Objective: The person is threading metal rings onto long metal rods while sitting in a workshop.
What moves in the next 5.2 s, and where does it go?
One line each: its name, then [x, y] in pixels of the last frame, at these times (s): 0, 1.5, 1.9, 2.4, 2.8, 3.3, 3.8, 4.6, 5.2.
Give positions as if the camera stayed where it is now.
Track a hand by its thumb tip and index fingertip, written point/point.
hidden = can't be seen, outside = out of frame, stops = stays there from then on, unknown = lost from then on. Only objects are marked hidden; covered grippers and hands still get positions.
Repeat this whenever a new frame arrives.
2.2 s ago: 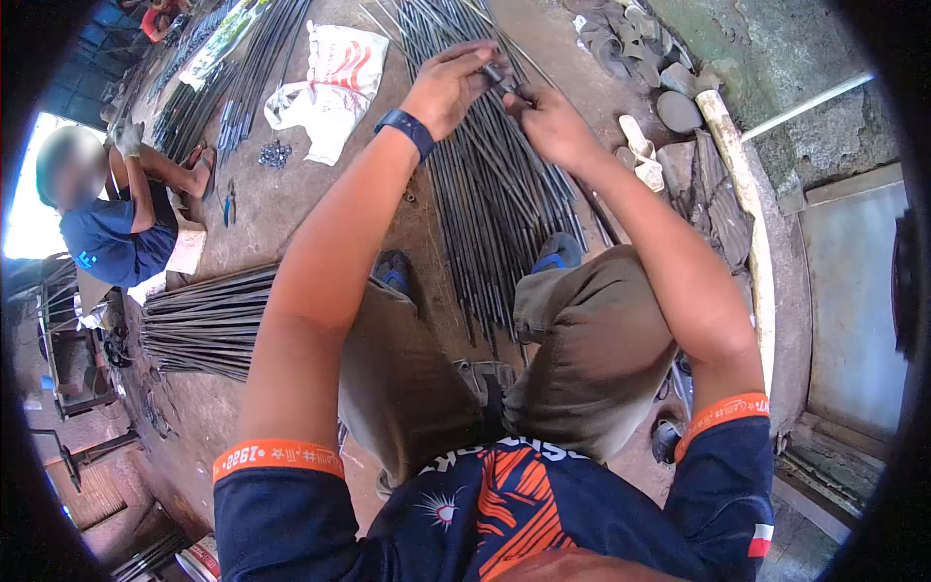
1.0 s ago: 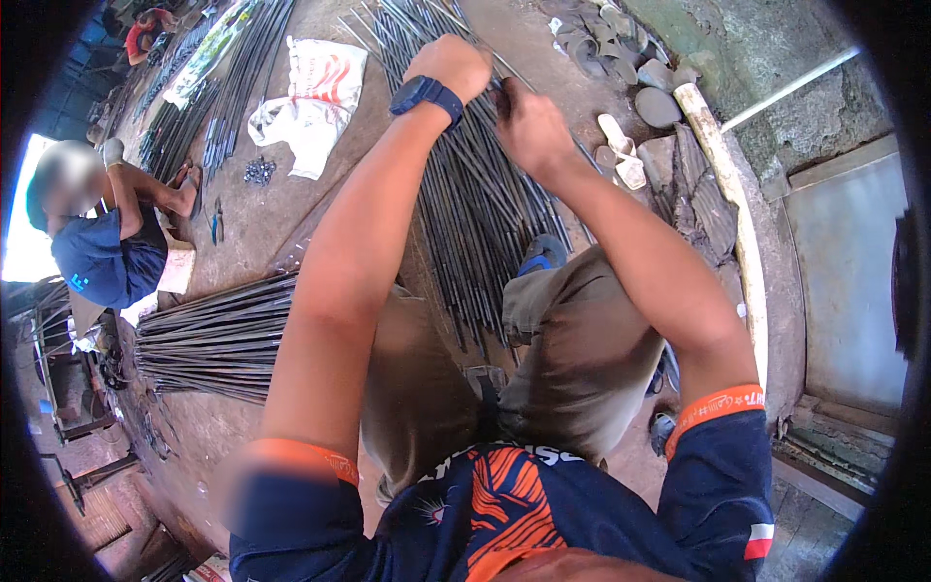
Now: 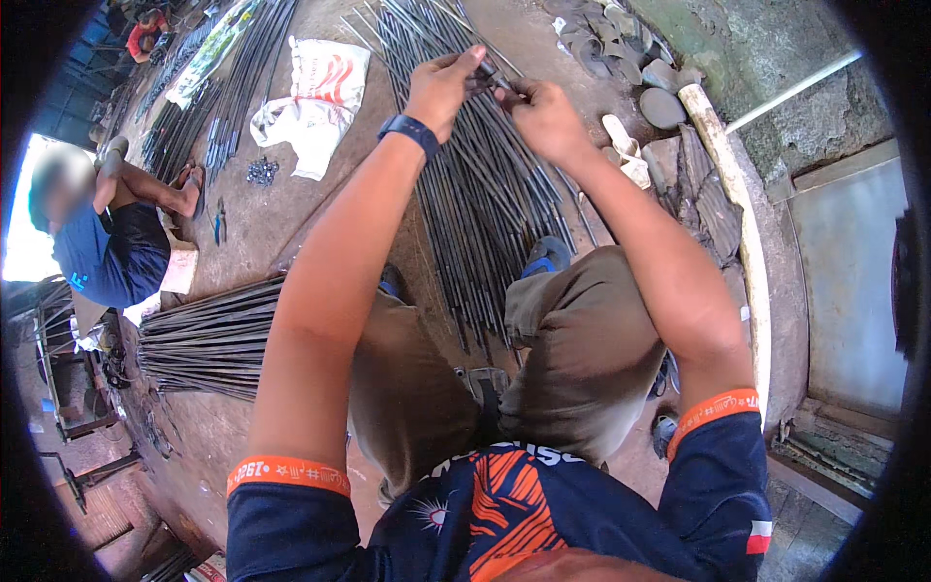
left hand: [480, 52]/[486, 59] [475, 52]/[480, 60] [465, 54]/[483, 53] [468, 56]/[467, 63] [467, 53]/[474, 57] [465, 62]/[460, 69] [462, 54]/[471, 56] [472, 63]/[470, 74] [467, 57]/[472, 62]
right hand: [498, 95]/[504, 96] [493, 91]/[495, 101] [492, 93]/[504, 103] [488, 93]/[499, 94] [490, 99]/[495, 111] stops

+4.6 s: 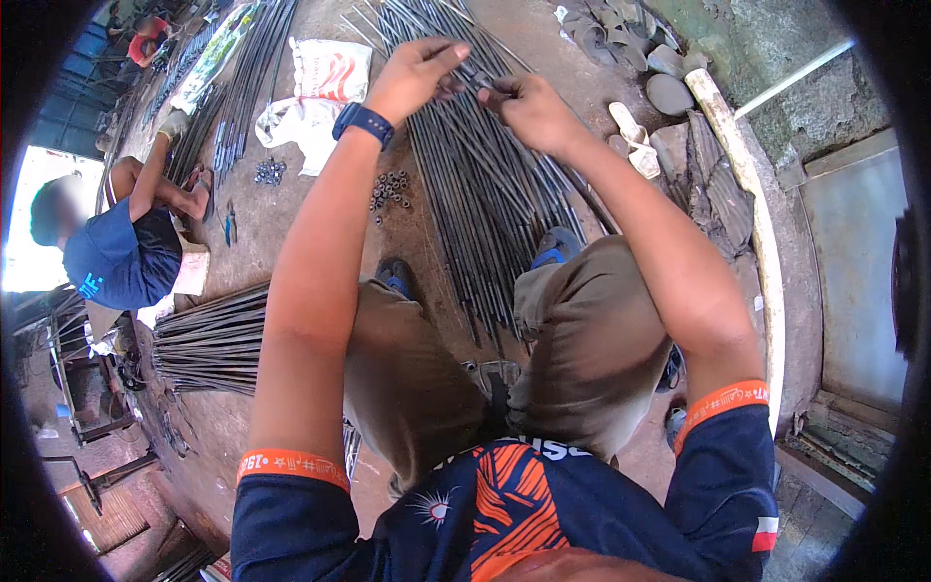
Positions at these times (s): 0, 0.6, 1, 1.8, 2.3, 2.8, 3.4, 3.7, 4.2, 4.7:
left hand: [467, 53]/[466, 65] [461, 48]/[468, 52] [453, 39]/[466, 54] [449, 38]/[449, 57] [418, 40]/[430, 51] [441, 43]/[462, 52] [445, 43]/[465, 48] [450, 46]/[465, 51] [441, 46]/[457, 47] [443, 46]/[458, 50]

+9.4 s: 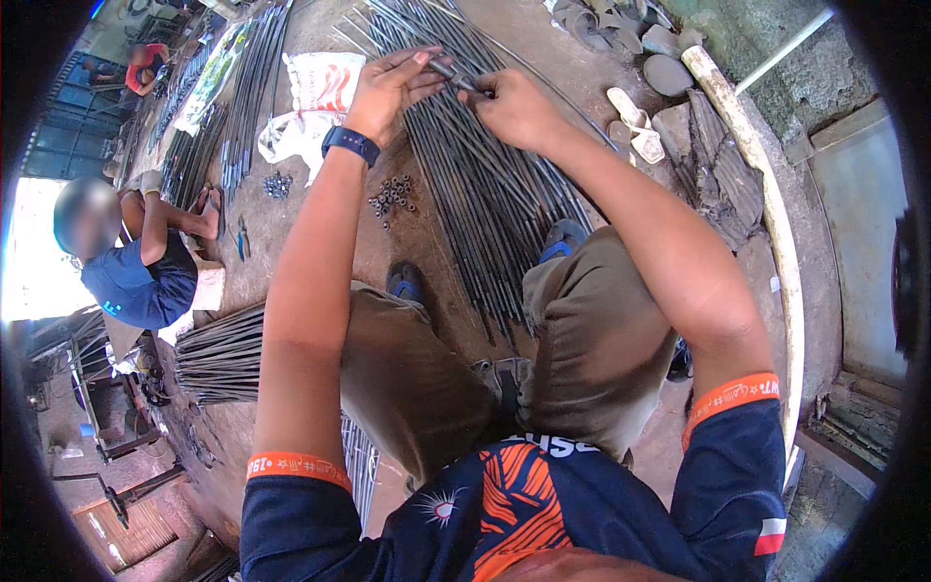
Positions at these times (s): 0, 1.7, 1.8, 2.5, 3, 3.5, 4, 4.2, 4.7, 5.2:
dark metal sleeve nut: [442, 68] [450, 72] [451, 71] [461, 70] [447, 69] [457, 66] stops
left hand: [424, 54]/[439, 51] [429, 52]/[438, 67] [432, 52]/[439, 66] [442, 50]/[425, 76] [433, 55]/[436, 66] [444, 49]/[443, 60] [440, 50]/[443, 56] [448, 48]/[446, 47] [449, 44]/[445, 61] [452, 50]/[447, 61]

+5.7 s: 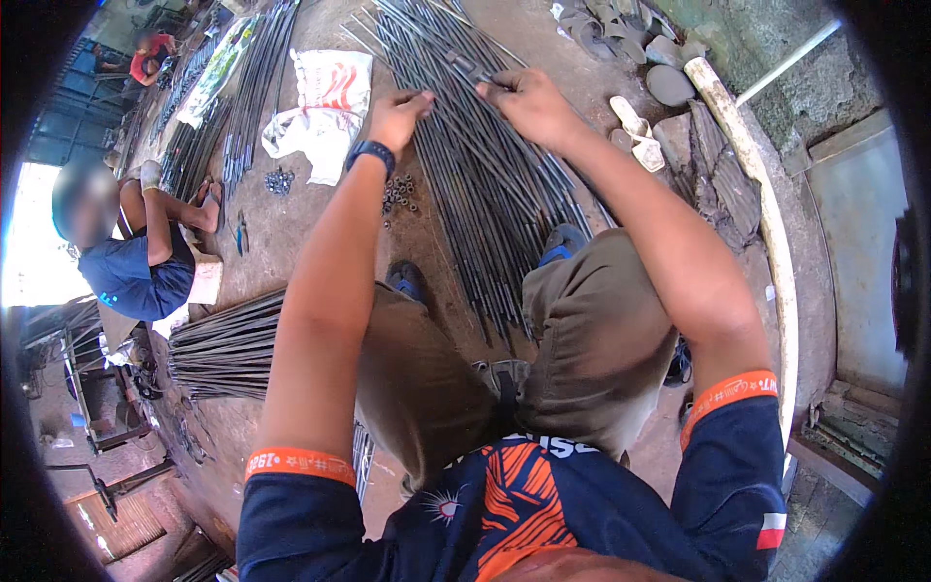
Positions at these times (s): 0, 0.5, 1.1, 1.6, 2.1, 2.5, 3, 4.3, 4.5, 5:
left hand: [435, 79]/[437, 88] [459, 50]/[460, 60] [467, 48]/[460, 64] [465, 53]/[463, 61] [465, 44]/[466, 54] [453, 47]/[463, 49] [450, 65]/[451, 66] [461, 55]/[465, 65] [461, 56]/[465, 65] [460, 66]/[463, 68]

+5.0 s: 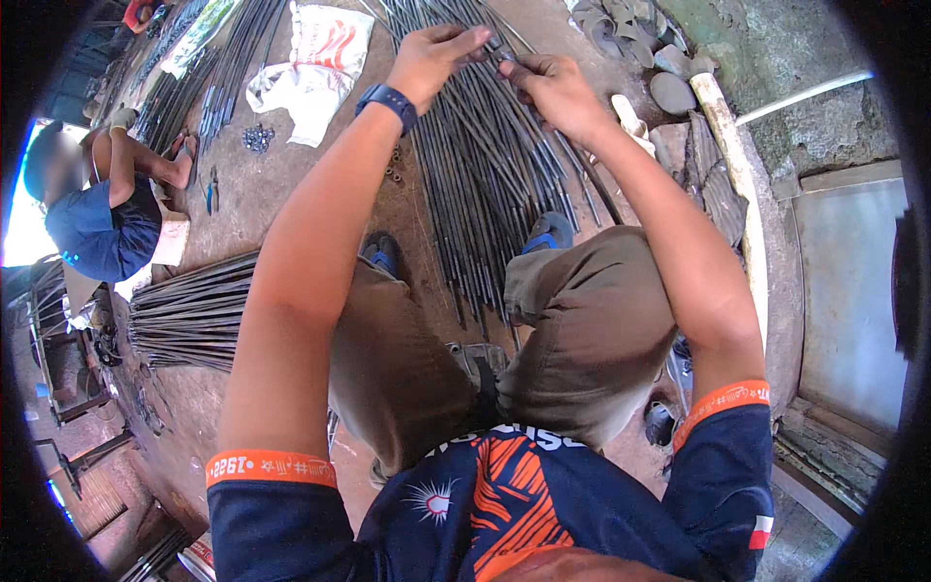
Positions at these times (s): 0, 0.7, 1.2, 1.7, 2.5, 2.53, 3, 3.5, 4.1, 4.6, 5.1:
long dark metal rod: [594, 178] [593, 175] [594, 178] [595, 179] [593, 181] [592, 180] [603, 182] [641, 210] [643, 279] [507, 134] [311, 220]
dark metal sleeve nut: [492, 42] [488, 38] [491, 41] [492, 41] [497, 44] [496, 45] hidden hidden [550, 45] hidden hidden
left hand: [484, 35]/[482, 39] [460, 37]/[452, 52] [476, 52]/[451, 58] [478, 35]/[474, 49] [490, 37]/[482, 45] [496, 38]/[490, 43] [544, 126]/[541, 118] [553, 137]/[576, 123] [549, 85]/[553, 98] [334, 33]/[351, 44] [218, 250]/[227, 238]
right hand: [505, 66]/[511, 80] [508, 65]/[517, 76] [503, 68]/[513, 74] [508, 65]/[514, 73] [506, 68]/[513, 75] [506, 68]/[514, 75] [515, 68]/[525, 73] [533, 59]/[534, 53] [631, 279]/[635, 267] [682, 287]/[687, 278] [429, 192]/[444, 179]

